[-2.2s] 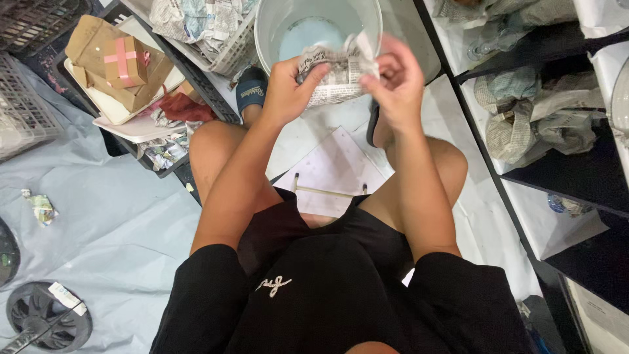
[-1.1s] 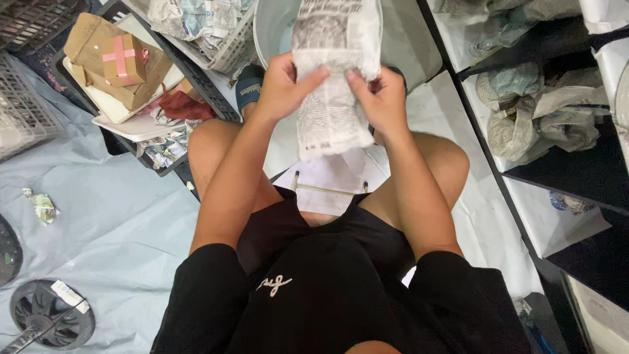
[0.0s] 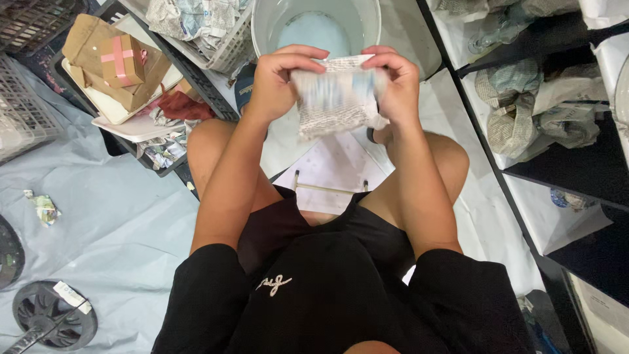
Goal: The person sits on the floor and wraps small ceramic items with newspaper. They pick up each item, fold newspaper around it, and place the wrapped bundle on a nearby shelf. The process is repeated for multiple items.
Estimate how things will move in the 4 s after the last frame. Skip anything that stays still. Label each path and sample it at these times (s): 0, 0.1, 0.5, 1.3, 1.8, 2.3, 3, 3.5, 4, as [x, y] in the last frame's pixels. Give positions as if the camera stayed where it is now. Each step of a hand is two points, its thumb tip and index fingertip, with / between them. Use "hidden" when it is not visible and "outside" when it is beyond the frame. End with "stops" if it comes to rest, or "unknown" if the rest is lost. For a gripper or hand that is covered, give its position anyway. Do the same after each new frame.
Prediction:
small newspaper piece with blue round logo: [336, 94] [337, 98] [338, 90] [336, 81] [325, 52] [330, 67] [335, 85] [339, 80] [341, 88]
left hand: [316, 79]/[320, 69] [318, 84]/[320, 79] [311, 68]/[311, 35] [313, 59]/[317, 61] [313, 56]/[315, 56] [314, 63]/[315, 63] [313, 79]/[321, 66] [298, 86]/[320, 78] [336, 84]/[335, 77]
right hand: [368, 67]/[364, 66] [370, 66]/[365, 69] [358, 70]/[373, 42] [366, 57]/[359, 59] [350, 78]/[348, 67] [356, 80]/[352, 66] [369, 75]/[360, 69] [372, 70]/[365, 68] [354, 71]/[358, 58]

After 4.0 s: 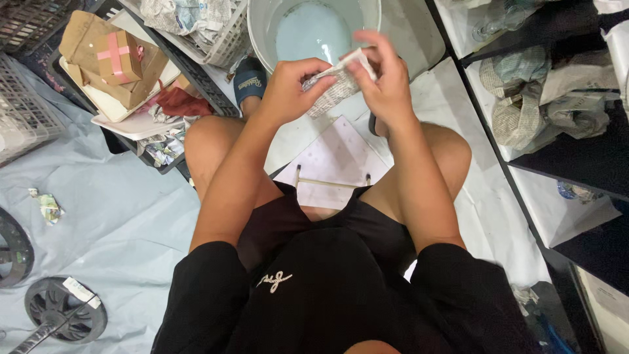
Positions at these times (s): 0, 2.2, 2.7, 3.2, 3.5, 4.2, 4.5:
small newspaper piece with blue round logo: [339, 83] [341, 92] [349, 72] [337, 62] [334, 57] [326, 64] [329, 62]
left hand: [333, 79]/[332, 71] [339, 86]/[337, 77] [343, 75]/[344, 63] [328, 63]/[326, 58] [317, 65]/[320, 53] [304, 60]/[318, 54] [324, 54]/[324, 44]

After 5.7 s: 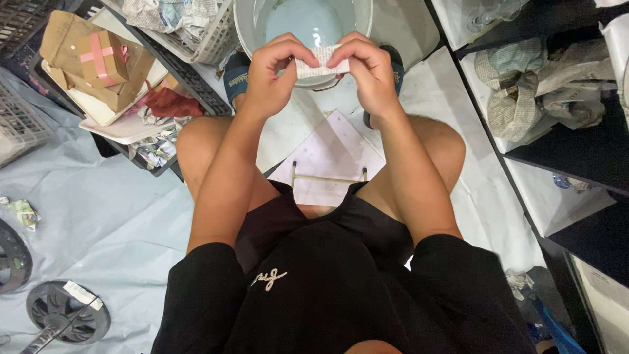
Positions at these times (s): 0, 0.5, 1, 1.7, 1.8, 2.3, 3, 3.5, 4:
small newspaper piece with blue round logo: [322, 63] [327, 56] [324, 71] [148, 23] [157, 5] hidden hidden hidden hidden
left hand: [296, 64]/[314, 63] [318, 57]/[316, 44] [322, 65]/[322, 59] [165, 42]/[141, 26] [161, 26]/[138, 10] [231, 38]/[221, 11] [350, 84]/[361, 45] [352, 97]/[371, 59] [353, 100]/[374, 55]
right hand: [346, 62]/[334, 65] [338, 56]/[348, 33] [336, 53]/[334, 48] [299, 78]/[287, 60] [290, 86]/[278, 68] [295, 80]/[283, 63] [380, 59]/[403, 20] outside outside

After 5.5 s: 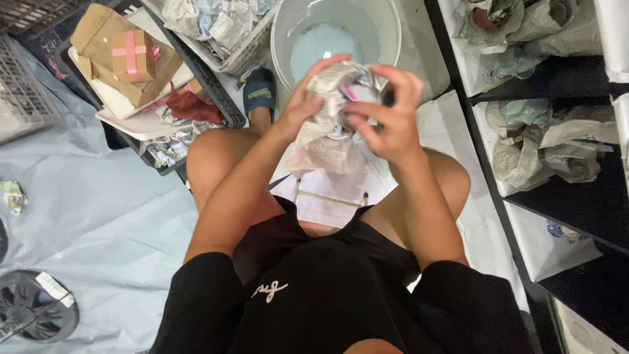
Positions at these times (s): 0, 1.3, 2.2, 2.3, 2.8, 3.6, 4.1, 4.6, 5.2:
large newspaper sheet with blue headline: [336, 110] [326, 111] [348, 96] [352, 95] [353, 95] [358, 74] [361, 86] [351, 86] [346, 85]
small pale green ceramic bowl: hidden [329, 96] outside outside outside outside hidden hidden hidden
left hand: [314, 95]/[343, 64] [308, 63]/[330, 62] [327, 53]/[350, 55] [331, 53]/[354, 57] [334, 57]/[356, 64] [299, 53]/[328, 44] [332, 102]/[322, 45] [285, 42]/[291, 46] [296, 61]/[297, 47]
right hand: [355, 120]/[354, 109] [347, 125]/[348, 117] [514, 24]/[543, 12] outside outside [384, 82]/[392, 65] [380, 88]/[393, 62] [411, 74]/[421, 58] [419, 79]/[422, 65]

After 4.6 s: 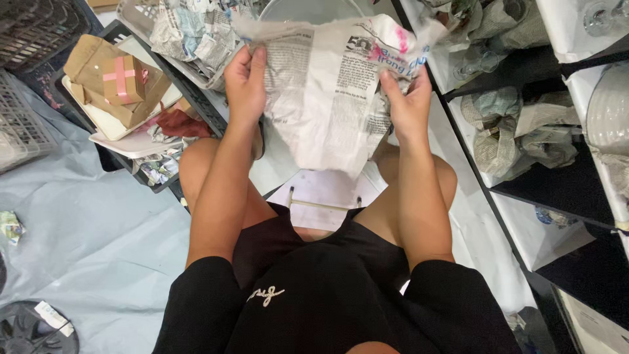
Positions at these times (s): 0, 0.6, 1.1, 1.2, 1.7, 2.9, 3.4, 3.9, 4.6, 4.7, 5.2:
large newspaper sheet with blue headline: [329, 88] [325, 89] [333, 111] [330, 114] [314, 108] [347, 136] [332, 116] [355, 96] [333, 124] [331, 124] [356, 109]
left hand: [264, 52]/[270, 54] [275, 69]/[275, 55] [241, 88]/[258, 80] [237, 89]/[253, 86] [230, 75]/[249, 72] [339, 128]/[345, 118] [336, 117]/[329, 100] [322, 114]/[310, 95] [334, 121]/[326, 113] [334, 125]/[321, 114] [333, 117]/[317, 110]
right hand: [384, 74]/[393, 58] [393, 78]/[395, 65] [397, 90]/[411, 96] [396, 94]/[411, 99] [396, 102]/[390, 103] [366, 85]/[378, 56] [355, 111]/[364, 74] [406, 73]/[415, 63] [362, 112]/[367, 83] [357, 109]/[360, 91] [412, 68]/[415, 62]

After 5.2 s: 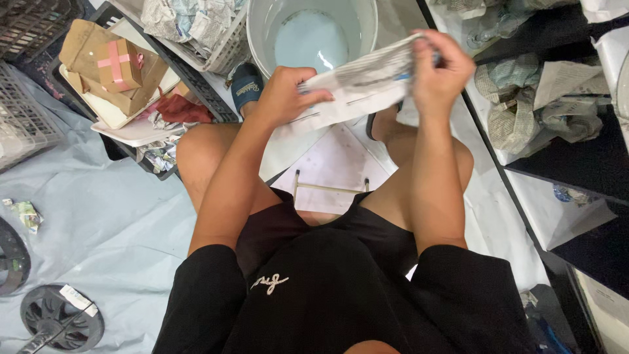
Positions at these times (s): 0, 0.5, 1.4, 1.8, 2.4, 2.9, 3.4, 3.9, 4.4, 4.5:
large newspaper sheet with blue headline: [356, 88] [355, 104] [308, 65] [318, 67] [323, 63] [321, 68] [338, 67] [325, 71] [331, 78] [329, 90]
left hand: [331, 99]/[314, 91] [332, 113]/[332, 94] [296, 58]/[292, 47] [293, 51]/[287, 31] [309, 64]/[274, 25] [313, 65]/[300, 37] [312, 69]/[311, 44] [318, 80]/[317, 67] [304, 77]/[309, 63] [303, 80]/[309, 66]
right hand: [416, 40]/[419, 34] [403, 63]/[399, 54] [312, 97]/[346, 41] [322, 83]/[361, 39] [336, 79]/[390, 56] [334, 79]/[345, 77] [366, 62]/[370, 66] [336, 78]/[367, 41] [349, 74]/[353, 57] [352, 78]/[357, 63]

